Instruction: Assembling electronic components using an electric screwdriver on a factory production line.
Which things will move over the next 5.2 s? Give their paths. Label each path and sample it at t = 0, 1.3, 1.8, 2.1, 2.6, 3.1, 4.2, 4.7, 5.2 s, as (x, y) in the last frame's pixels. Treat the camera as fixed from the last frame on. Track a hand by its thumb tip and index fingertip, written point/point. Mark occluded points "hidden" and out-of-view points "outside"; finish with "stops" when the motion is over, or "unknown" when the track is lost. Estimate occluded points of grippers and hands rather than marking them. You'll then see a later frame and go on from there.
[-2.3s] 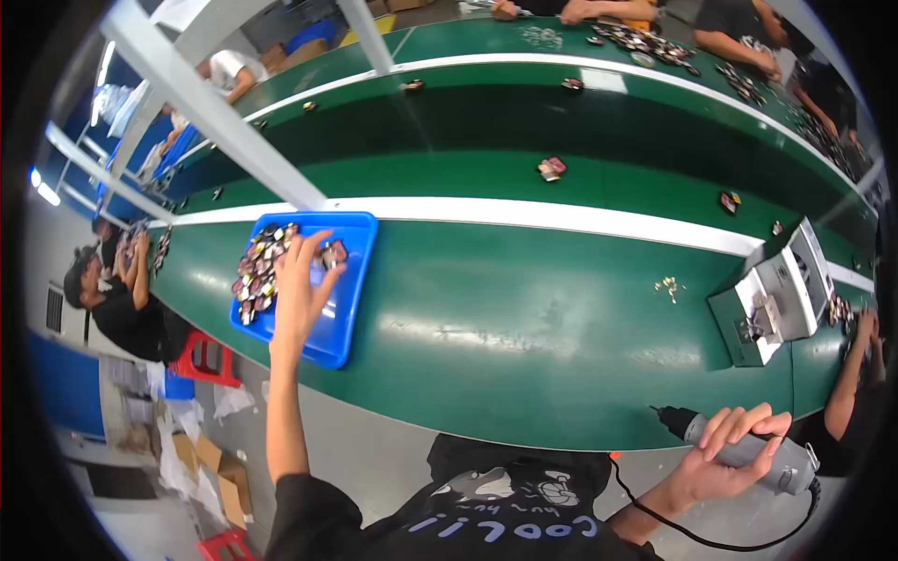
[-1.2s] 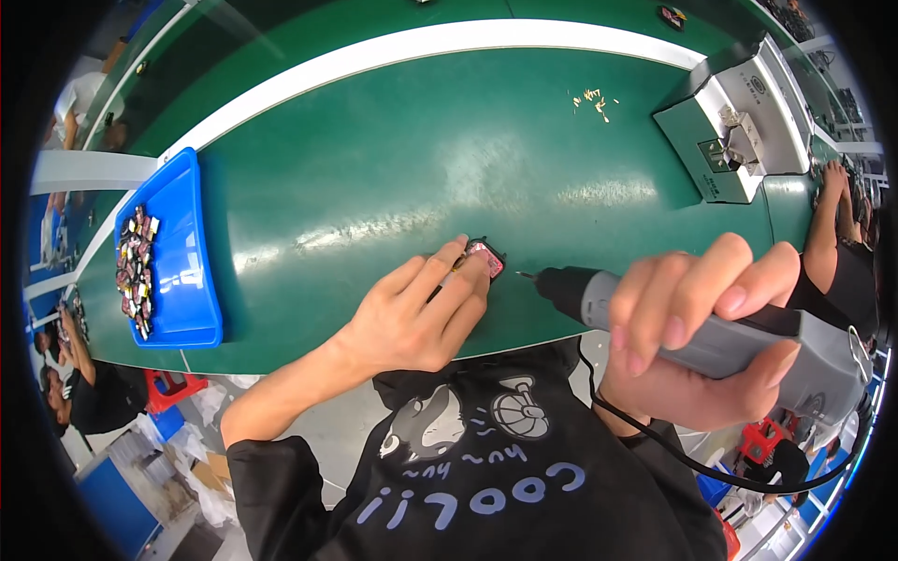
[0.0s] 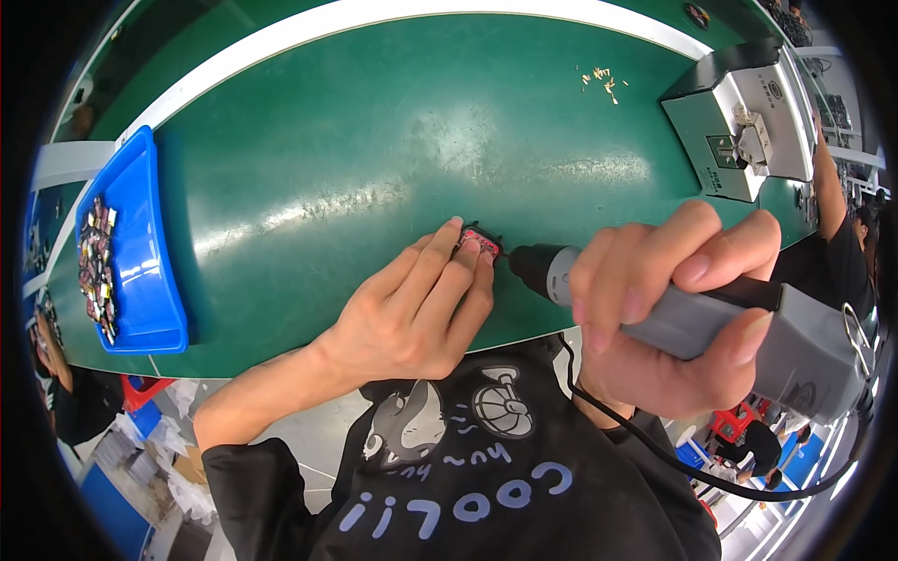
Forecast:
grey electric screwdriver: (695, 320) (700, 333) (684, 334) (678, 328) (791, 330) (724, 306) (668, 328) (671, 309) (659, 318)
left hand: (462, 277)/(467, 260) (439, 271)/(464, 248) (450, 270)/(469, 248) stops

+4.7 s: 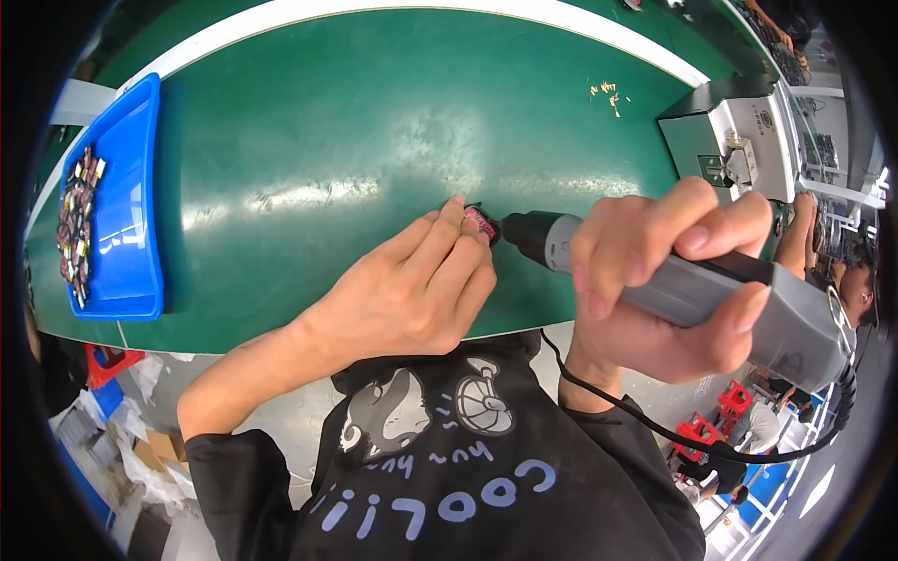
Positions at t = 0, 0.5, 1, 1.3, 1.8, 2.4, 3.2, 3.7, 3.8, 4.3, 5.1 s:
grey electric screwdriver: (681, 283) (666, 296) (771, 304) (868, 234) (839, 209) (826, 189) (711, 264) (698, 273) (696, 285) (689, 308) (726, 305)
small pink and black component: (480, 226) (478, 226) (483, 221) (493, 231) (503, 230) (507, 225) (484, 225) (482, 225) (484, 226) (477, 232) (491, 236)
left hand: (457, 262)/(467, 244) (457, 256)/(468, 240) (445, 263)/(465, 240) (440, 259)/(459, 243) (435, 256)/(464, 234) (443, 254)/(466, 234) (446, 253)/(469, 237) (447, 255)/(466, 239) (452, 253)/(469, 238) (440, 268)/(447, 256) (439, 267)/(464, 247)
right hand: (773, 307)/(702, 243) (754, 343)/(700, 269) (826, 420)/(829, 324) unknown

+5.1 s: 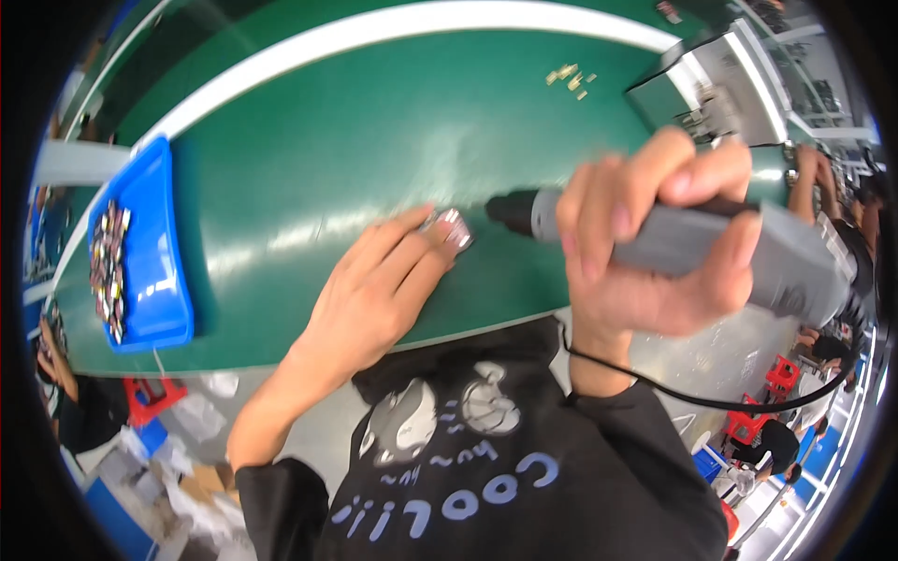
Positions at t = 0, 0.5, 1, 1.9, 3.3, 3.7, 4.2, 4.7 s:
grey electric screwdriver: (673, 241) (852, 166) (818, 320) (821, 109) (676, 128) (663, 122) (723, 127) (821, 116)
small pink and black component: (450, 230) outside outside stops
small pink and black component: (668, 11) (668, 11) (615, 34) (413, 169) (491, 171) (485, 171) (499, 174) outside
left hand: (428, 270)/(444, 248) outside (656, 25)/(667, 14) (363, 210)/(399, 169) (475, 204)/(481, 188) (468, 209)/(476, 189) (472, 207)/(485, 185) (417, 6)/outside

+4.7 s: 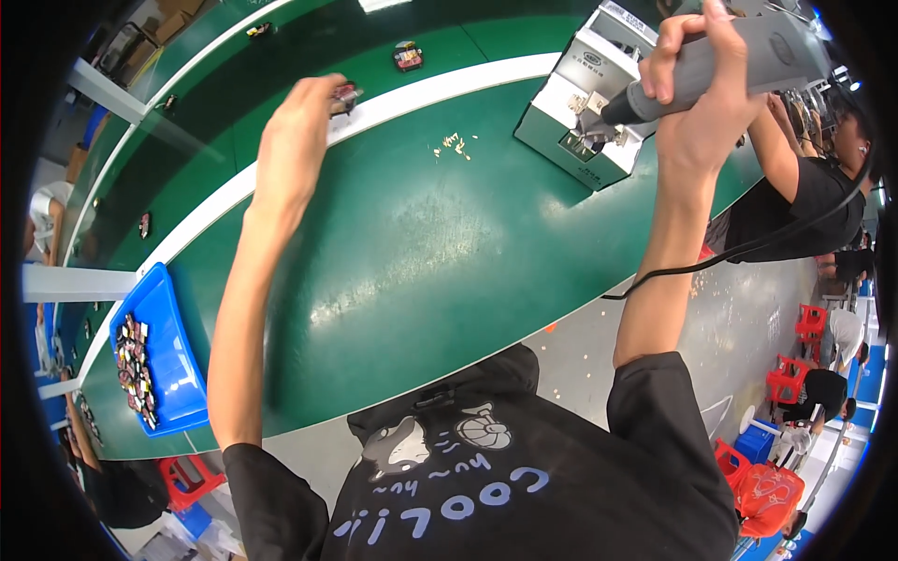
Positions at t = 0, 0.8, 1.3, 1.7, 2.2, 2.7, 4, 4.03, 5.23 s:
grey electric screwdriver: (709, 73) (606, 158) (631, 175) (627, 180) (640, 207) (626, 252) (441, 252) (436, 253) (687, 66)
small pink and black component: (344, 97) (481, 47) stops
small pink and black component: hidden (150, 314) (150, 314) (154, 318) (204, 303) (396, 283) (397, 279) (397, 278) (374, 79)
small pink and black component: hidden (191, 172) (191, 172) (191, 172) (191, 172) (191, 172) (191, 172) (191, 172) (214, 151)
left hand: (334, 114)/(343, 81) (185, 363)/(172, 362) (161, 313)/(144, 299) (163, 327)/(149, 296) (233, 315)/(207, 276) (397, 311)/(401, 277) (400, 303)/(400, 292) (400, 302)/(399, 293) (221, 166)/(208, 144)
right hand: (732, 11)/(700, 31) (673, 96)/(639, 100) (697, 124)/(658, 125) (678, 131)/(640, 141) (699, 162)/(659, 167) (711, 216)/(644, 210) (448, 221)/(434, 222) (435, 229)/(430, 227) outside/(684, 27)

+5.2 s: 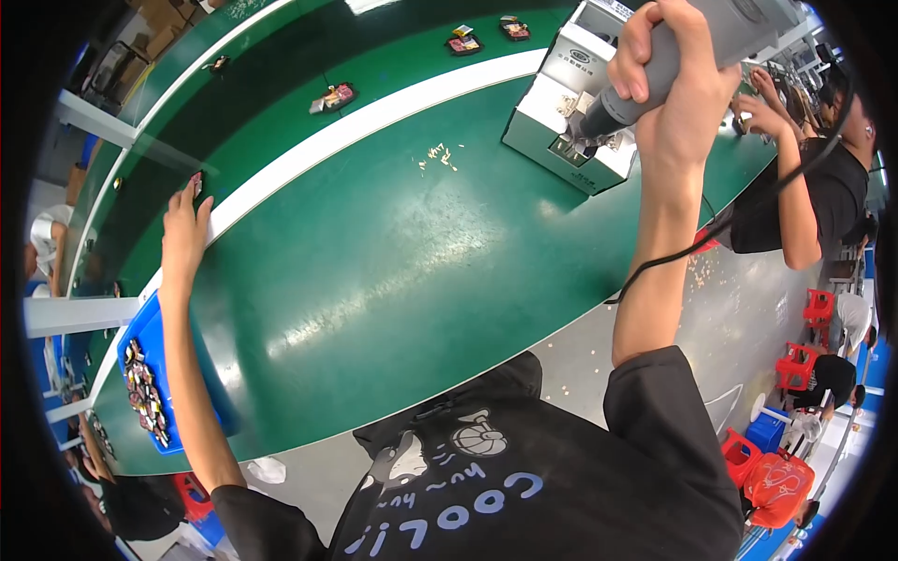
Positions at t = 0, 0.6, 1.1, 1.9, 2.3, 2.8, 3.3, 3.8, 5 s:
grey electric screwdriver: (673, 63) (598, 255) (484, 285) (411, 263) (394, 266) (403, 276) (419, 272) (443, 264) (406, 263)
small pink and black component: (196, 185) (312, 248) (387, 294) (396, 297) (398, 299) (396, 298) stops
left hand: (205, 199)/(191, 177) (306, 266)/(298, 249) (375, 326)/(376, 304) (383, 331)/(385, 308) (384, 333)/(385, 311) (386, 333)/(384, 315) (387, 326)/(380, 323) (384, 329)/(385, 314) (387, 332)/(383, 315)
right hand: outside/(667, 18) (640, 211)/(598, 207) (537, 249)/(480, 242) (422, 210)/(395, 229) (398, 219)/(387, 229) (423, 232)/(395, 240) (457, 214)/(407, 238) (503, 201)/(429, 222) (385, 230)/(385, 244)

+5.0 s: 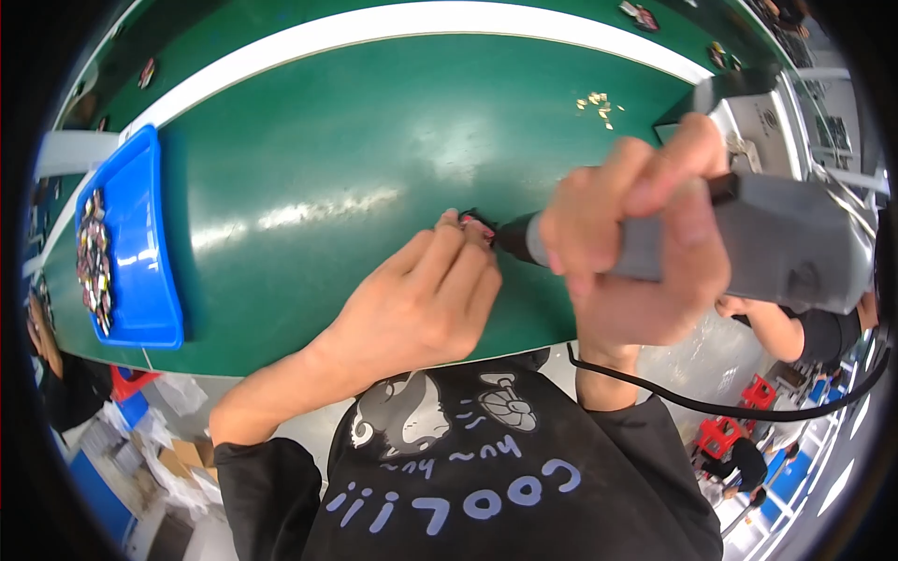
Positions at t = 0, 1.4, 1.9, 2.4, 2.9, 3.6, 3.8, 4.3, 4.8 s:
grey electric screwdriver: (688, 241) (847, 340) (778, 392) (760, 373) (756, 341) (729, 272) (739, 261) (844, 246) (812, 167)
small pink and black component: (477, 227) outside stops
small pink component with yellow and white tab: hidden (739, 253) (621, 271) (554, 246) (544, 232) (530, 228) (533, 229) (574, 70) outside
left hand: (456, 269)/(464, 248) (683, 271)/(715, 248) (524, 277)/(582, 231) (479, 265)/(522, 237) (491, 253)/(517, 235) (499, 258)/(506, 245) (499, 263)/(509, 250) (482, 61)/(516, 52) (139, 192)/(129, 177)

